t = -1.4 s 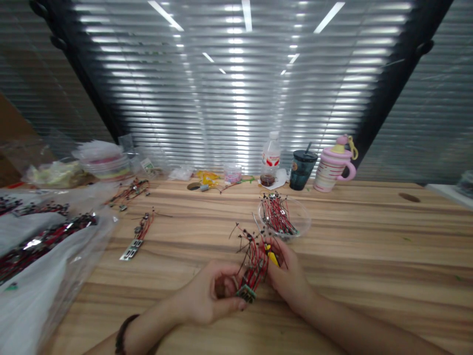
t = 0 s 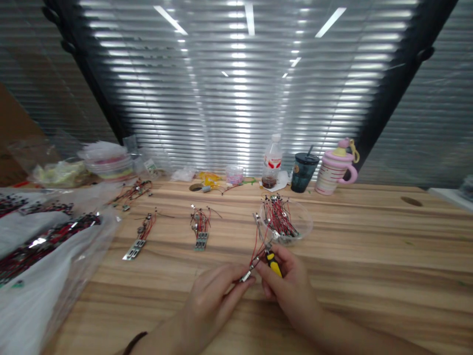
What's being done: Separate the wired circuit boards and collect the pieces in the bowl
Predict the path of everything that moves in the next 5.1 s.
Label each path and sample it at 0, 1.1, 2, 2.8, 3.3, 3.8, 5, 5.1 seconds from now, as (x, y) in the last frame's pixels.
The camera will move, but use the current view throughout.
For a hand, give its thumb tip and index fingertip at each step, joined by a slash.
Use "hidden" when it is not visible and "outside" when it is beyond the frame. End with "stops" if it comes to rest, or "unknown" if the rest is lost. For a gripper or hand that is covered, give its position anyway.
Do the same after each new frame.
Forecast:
yellow and black screwdriver: (271, 259) (278, 239) (299, 221) (284, 223) (262, 247) (271, 241) (322, 209) (329, 213)
small wired circuit board: (247, 275) (231, 252) (235, 255) (228, 247) (241, 266) (243, 263) hidden hidden
small wired circuit board: hidden (284, 234) (290, 222) hidden hidden hidden hidden hidden
left hand: (247, 281)/(252, 273) (242, 254)/(236, 250) (244, 258)/(240, 254) (238, 250)/(230, 244) (239, 272)/(242, 265) (241, 270)/(244, 263) (208, 239)/(197, 245) (208, 242)/(199, 246)
right hand: (255, 260)/(257, 260) (270, 243)/(267, 236) (299, 227)/(293, 228) (274, 231)/(276, 231) (243, 256)/(245, 257) (250, 251)/(259, 249) (319, 219)/(316, 214) (323, 218)/(324, 216)

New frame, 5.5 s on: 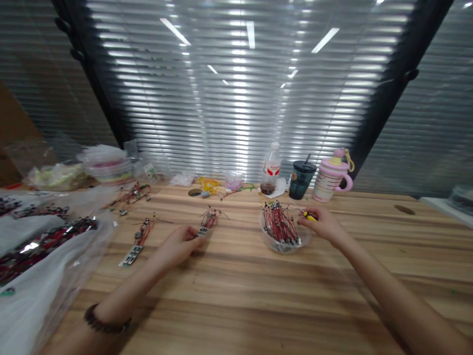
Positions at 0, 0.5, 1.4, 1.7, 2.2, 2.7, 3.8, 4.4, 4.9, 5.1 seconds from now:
yellow and black screwdriver: (307, 214) (319, 217) (222, 278) (224, 274) (217, 283) (221, 279) (261, 264) (276, 274) (266, 229) (271, 227)
clear plastic bowl of wired boards: (285, 229) (276, 255) stops
wired circuit board panel: (205, 228) (209, 234) (191, 242) (188, 242) (191, 245) (184, 250) (199, 282) (192, 291) (223, 308) (244, 285)
small wired circuit board: hidden hidden hidden hidden hidden hidden (221, 300) (242, 300) (254, 267) (261, 262)
left hand: (209, 236)/(202, 240) (216, 250)/(214, 244) (206, 255)/(211, 253) (202, 250)/(209, 251) (204, 259)/(206, 255) (196, 265)/(199, 264) (208, 301)/(218, 280) (189, 312)/(198, 283) (224, 322)/(230, 282) (248, 305)/(253, 279)
right hand: (298, 217)/(299, 216) (307, 225)/(303, 220) (223, 293)/(218, 271) (223, 288)/(222, 271) (217, 289)/(212, 280) (221, 279)/(221, 299) (220, 277)/(240, 286) (235, 279)/(248, 287) (245, 261)/(258, 255) (252, 259)/(265, 251)

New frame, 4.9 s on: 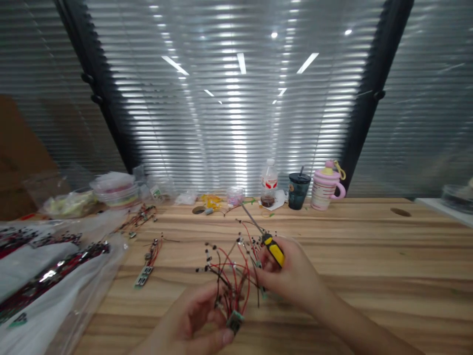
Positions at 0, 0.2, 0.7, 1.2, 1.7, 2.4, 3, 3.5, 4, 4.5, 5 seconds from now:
yellow and black screwdriver: (268, 241) (272, 238) (298, 221) (304, 228) (290, 250) (290, 232) (292, 245) (285, 264) (280, 255) (289, 268) (269, 252)
wired circuit board panel: (235, 315) (251, 292) (227, 255) (209, 253) (209, 256) (209, 256) (209, 256) (209, 256) (209, 256) (210, 290) (213, 277)
small wired circuit board: (259, 277) (266, 272) (280, 244) (269, 253) (249, 296) (235, 273) (223, 255) (222, 253) (258, 277) hidden hidden
small wired circuit board: hidden hidden hidden hidden hidden (269, 263) (289, 237) hidden hidden hidden hidden
left hand: (237, 330)/(240, 293) (256, 311)/(260, 288) (228, 263)/(228, 254) (231, 285)/(230, 273) (236, 317)/(249, 297) (227, 285)/(231, 272) (219, 260)/(218, 257) (220, 258)/(218, 255) (240, 292)/(240, 280) (217, 277)/(203, 293) (219, 284)/(207, 295)
right hand: (252, 272)/(262, 266) (258, 270)/(268, 261) (273, 239)/(282, 237) (269, 245)/(294, 252) (251, 281)/(275, 279) (266, 263)/(284, 259) (294, 253)/(300, 255) (288, 269)/(292, 272) (265, 273)/(269, 278) (308, 270)/(302, 272) (273, 257)/(280, 269)

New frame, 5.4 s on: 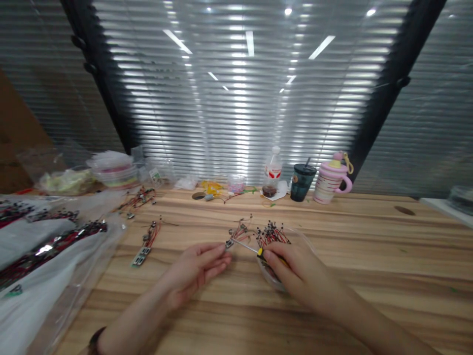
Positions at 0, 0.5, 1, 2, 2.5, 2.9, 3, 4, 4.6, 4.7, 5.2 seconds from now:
yellow and black screwdriver: (260, 252) (255, 261) (256, 263) (268, 252) (270, 249) (271, 250) (270, 250) (259, 259) (278, 239) (275, 244) (285, 241)
wired circuit board panel: (231, 242) (222, 244) (223, 244) (227, 246) (228, 247) (229, 247) (229, 248) (222, 244) (239, 255) (246, 261) (250, 277)
left hand: (227, 251)/(226, 248) (233, 254)/(227, 247) (234, 256)/(223, 250) (228, 247)/(227, 246) (229, 247)/(229, 246) (230, 247)/(230, 246) (231, 247)/(231, 247) (225, 244)/(223, 241) (238, 260)/(239, 254) (245, 275)/(247, 261) (252, 294)/(253, 286)
right hand: (266, 254)/(265, 269) (261, 264)/(265, 283) (262, 265)/(266, 285) (268, 253)/(275, 272) (270, 251)/(281, 269) (273, 250)/(284, 268) (272, 252)/(284, 270) (261, 262)/(277, 283) (256, 258)/(269, 259) (248, 267)/(258, 262) (252, 277)/(283, 265)

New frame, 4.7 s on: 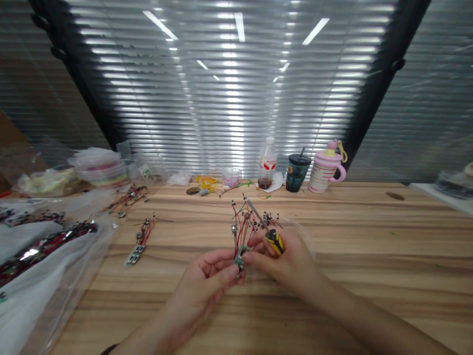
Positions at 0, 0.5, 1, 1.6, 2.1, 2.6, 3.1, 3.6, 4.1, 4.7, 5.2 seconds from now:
yellow and black screwdriver: (271, 235) (280, 231) (283, 222) (285, 217) (266, 270) (269, 309) (270, 298) (277, 281) (281, 279) (288, 280) (326, 216)
wired circuit board panel: (241, 253) (245, 269) (243, 264) (207, 249) stops
small wired circuit board: hidden hidden (256, 251) (261, 244) (242, 267) (232, 257) (235, 264) (238, 263) (242, 263) (260, 306) (263, 306)
left hand: (241, 266)/(243, 253) (249, 285)/(249, 277) (245, 279)/(246, 268) (211, 254)/(202, 265) (246, 271)/(251, 263) (234, 250)/(233, 252) (238, 258)/(234, 263) (245, 268)/(240, 268) (245, 267)/(240, 263) (272, 320)/(272, 309) (272, 316)/(265, 312)
right hand: (244, 259)/(253, 253) (248, 269)/(279, 255) (257, 258)/(283, 247) (260, 246)/(266, 240) (242, 275)/(246, 272) (273, 329)/(262, 311) (279, 312)/(264, 294) (275, 290)/(265, 287) (279, 286)/(273, 285) (263, 308)/(274, 305) (304, 227)/(305, 224)

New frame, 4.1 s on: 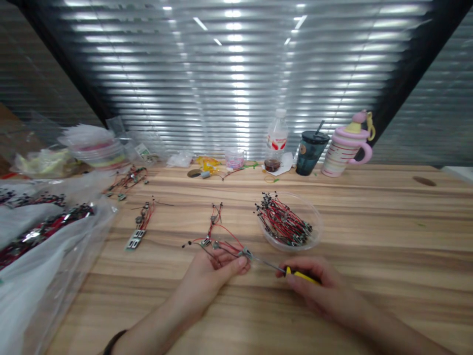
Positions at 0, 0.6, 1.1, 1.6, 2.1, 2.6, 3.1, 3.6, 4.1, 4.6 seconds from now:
yellow and black screwdriver: (288, 272) (297, 276) (350, 207) (311, 221) (272, 284) (319, 217) (301, 224) (281, 259) (269, 276) (273, 272)
wired circuit board panel: (207, 239) (207, 239) (207, 239) (207, 239) (207, 239) (207, 239) (208, 235) (215, 233) (228, 248) (232, 245)
small wired circuit board: (245, 254) (265, 303) (268, 301) (259, 282) (265, 288) (301, 225) hidden hidden hidden hidden
small wired circuit board: hidden hidden (320, 215) (303, 226) hidden hidden hidden hidden hidden hidden
left hand: (248, 259)/(243, 254) (279, 321)/(278, 308) (278, 315)/(270, 306) (268, 289)/(262, 286) (273, 311)/(273, 307) (244, 263)/(244, 248) (215, 238)/(212, 243) (218, 232)/(219, 229) (232, 236)/(227, 240) (241, 250)/(237, 241)
right hand: (286, 281)/(279, 276) (268, 305)/(280, 301) (320, 219)/(320, 215) (304, 227)/(312, 235) (266, 290)/(266, 284) (295, 235)/(297, 239) (301, 233)/(296, 231) (278, 263)/(281, 277) (266, 287)/(254, 266) (268, 282)/(257, 274)

